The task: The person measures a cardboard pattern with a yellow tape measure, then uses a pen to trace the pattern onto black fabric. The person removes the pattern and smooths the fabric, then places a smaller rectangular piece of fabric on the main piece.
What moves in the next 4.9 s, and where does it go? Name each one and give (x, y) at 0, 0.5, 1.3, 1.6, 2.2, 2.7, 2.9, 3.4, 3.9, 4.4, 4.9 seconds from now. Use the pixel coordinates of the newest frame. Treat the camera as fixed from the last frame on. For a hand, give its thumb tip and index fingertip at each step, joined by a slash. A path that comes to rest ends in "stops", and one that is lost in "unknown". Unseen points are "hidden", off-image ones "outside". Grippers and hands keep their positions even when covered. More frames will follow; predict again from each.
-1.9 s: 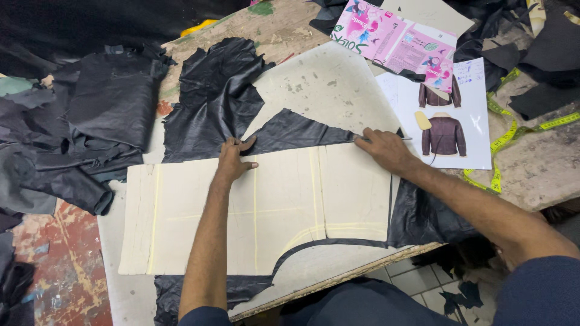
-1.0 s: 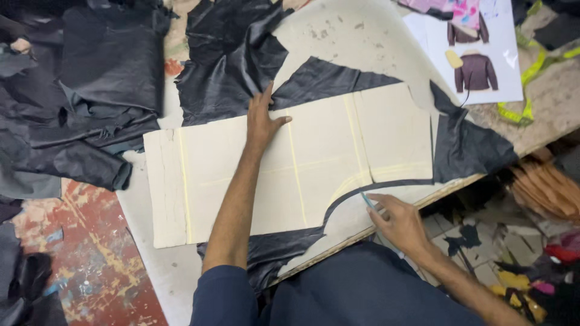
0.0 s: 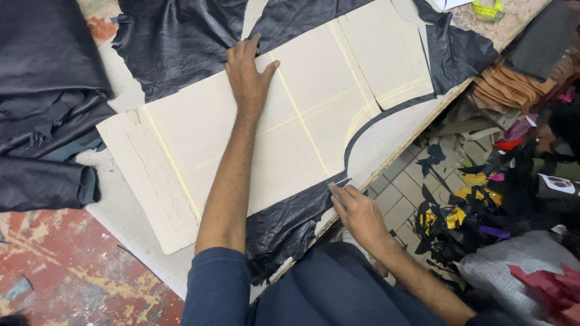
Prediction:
cardboard pattern: (274, 129) (275, 129) (280, 119) (278, 120) (285, 119) (284, 119) (282, 120) (280, 119) (280, 119) (282, 113) (284, 113)
teal cutting knife: (337, 196) (336, 196) (379, 110) (308, 39) (240, 35) (240, 39) (238, 40) (267, 37) (265, 48) outside (355, 62)
triangular black leather scrap: (295, 16) (295, 16) (295, 16) (295, 16) (295, 16) (295, 16) (295, 16) (295, 16) (295, 16) (280, 3) outside
left hand: (279, 66)/(258, 36) (279, 66)/(256, 34) (270, 64)/(244, 26) (268, 66)/(224, 25) (272, 72)/(218, 29) (274, 72)/(219, 29) (274, 73)/(219, 29) (272, 71)/(218, 25) (272, 71)/(219, 27) (230, 100)/(189, 79) (168, 198)/(130, 221)
right hand: (334, 201)/(333, 185) (340, 209)/(336, 194) (382, 116)/(370, 101) (316, 40)/(304, 37) (259, 32)/(250, 40) (261, 38)/(247, 48) (259, 37)/(247, 46) (275, 33)/(267, 29) (282, 42)/(264, 43) outside (351, 76)/(346, 52)

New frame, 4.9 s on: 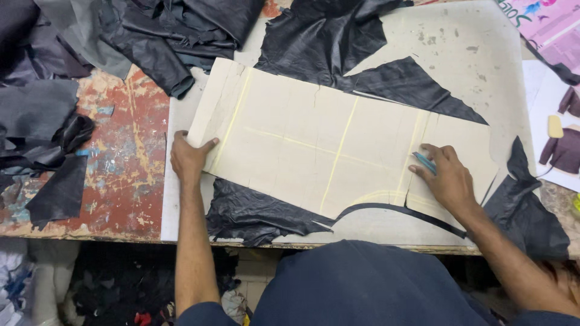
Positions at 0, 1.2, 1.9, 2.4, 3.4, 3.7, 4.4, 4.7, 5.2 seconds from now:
cardboard pattern: (337, 152) (460, 175) (473, 192) (469, 193) (473, 197) (472, 195) (457, 185) (453, 180) (457, 187)
teal cutting knife: (425, 162) outside (576, 267) (572, 270) (528, 297) (454, 247) (347, 104) (351, 103) (353, 113)
left hand: (218, 140)/(186, 134) (311, 173)/(312, 153) (339, 183)/(357, 131) (333, 189)/(355, 133) (332, 194)/(354, 132) (341, 181)/(352, 135) (381, 167)/(389, 139) (387, 167)/(404, 140) (393, 163)/(424, 139)
right hand: (412, 170)/(425, 149) (560, 230)/(562, 234) (556, 237)/(556, 237) (553, 244)/(553, 244) (528, 249)/(531, 267) (451, 253)/(460, 240) (350, 111)/(360, 99) (354, 107)/(362, 95) (357, 124)/(362, 114)

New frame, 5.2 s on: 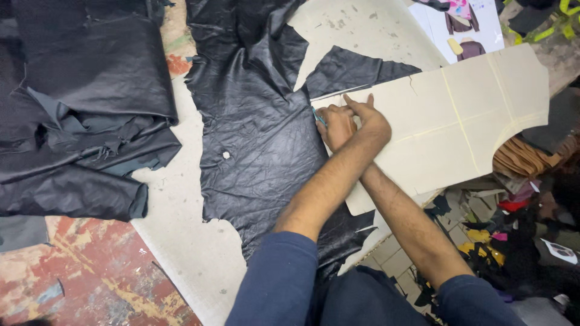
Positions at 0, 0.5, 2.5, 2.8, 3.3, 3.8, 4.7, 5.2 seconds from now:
cardboard pattern: (433, 129) (432, 129) outside outside outside outside stops
teal cutting knife: (320, 119) (355, 226) outside outside (399, 21) (417, 24) stops
large black leather hide: (258, 136) (258, 136) (258, 136) (258, 136) (258, 136) (258, 136) (270, 107) (265, 98)
black leather panel: hidden hidden (366, 135) (371, 139) (368, 139) (420, 118) (415, 127) outside
left hand: (358, 136)/(368, 103) (343, 128)/(364, 91) (322, 155)/(303, 164) (319, 151)/(315, 158) (323, 162)/(311, 161) (416, 118)/(400, 119) (336, 152)/(337, 149) (323, 144)/(322, 141)
right hand: (321, 124)/(319, 113) (355, 235)/(354, 222) outside outside/(387, 8) (394, 33)/(396, 15) (435, 116)/(414, 66) (500, 102)/(490, 87) outside

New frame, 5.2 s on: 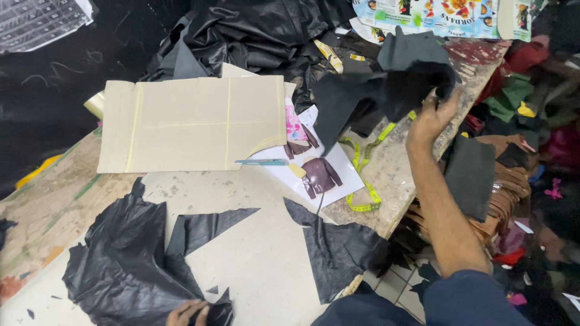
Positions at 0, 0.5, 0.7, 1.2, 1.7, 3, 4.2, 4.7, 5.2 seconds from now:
large black leather hide: (136, 272) (159, 306) (169, 313) outside outside outside outside outside (183, 320)
black leather panel: (381, 95) (345, 99) (345, 99) (345, 99) (345, 99) (345, 99) hidden hidden hidden
triangular black leather scrap: (208, 226) (208, 226) (208, 226) (209, 219) (264, 235) hidden hidden hidden hidden
left hand: (208, 299)/(206, 297) outside outside outside outside outside outside outside outside
right hand: (415, 94)/(437, 75) (324, 172)/(317, 160) (286, 214)/(272, 202) (202, 262)/(175, 235) (262, 288)/(261, 290) outside (263, 195)/(245, 188) (245, 254)/(240, 217) outside/(135, 323)

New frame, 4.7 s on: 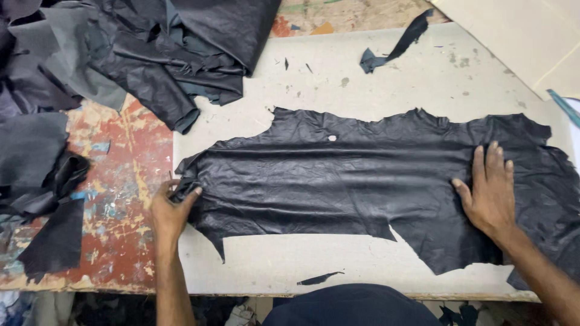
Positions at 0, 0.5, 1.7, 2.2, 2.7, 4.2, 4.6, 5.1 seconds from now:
left hand: (199, 189)/(179, 181) (177, 205)/(167, 201) (350, 190)/(355, 159) (310, 126)/(302, 106) (325, 119)/(316, 115) (281, 202)/(268, 163) (203, 162)/(182, 141) (201, 160)/(179, 139)
right hand: (455, 178)/(487, 145) (310, 185)/(334, 142) (355, 264)/(337, 218) (368, 233)/(384, 189) (327, 250)/(326, 195) (323, 137)/(312, 111) (319, 145)/(316, 111) (287, 251)/(270, 212)

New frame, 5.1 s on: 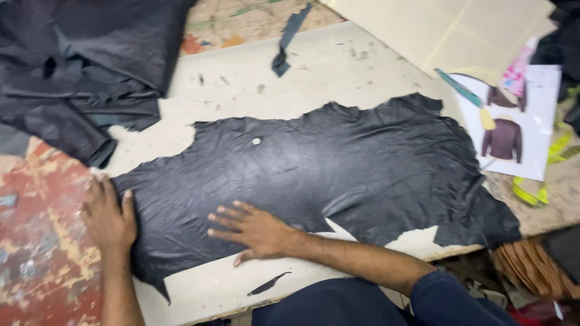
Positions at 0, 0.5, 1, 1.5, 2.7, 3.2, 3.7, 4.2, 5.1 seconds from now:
pointed black leather scrap: (485, 222) (485, 222) (460, 219) (511, 151) hidden hidden hidden hidden hidden
left hand: (130, 191)/(101, 174) (299, 169)/(271, 141) (440, 237)/(432, 199) (360, 120)/(358, 100) (405, 162)/(396, 126) (298, 131)/(286, 103) (291, 125)/(286, 97) (362, 147)/(327, 128) (147, 229)/(102, 237)
right hand: (236, 265)/(212, 228) (416, 147)/(427, 118) (468, 219)/(484, 188) (539, 157)/(537, 154) (379, 123)/(372, 92) (380, 123)/(371, 93) (360, 256)/(331, 224) (428, 154)/(434, 122) (429, 156)/(435, 126)

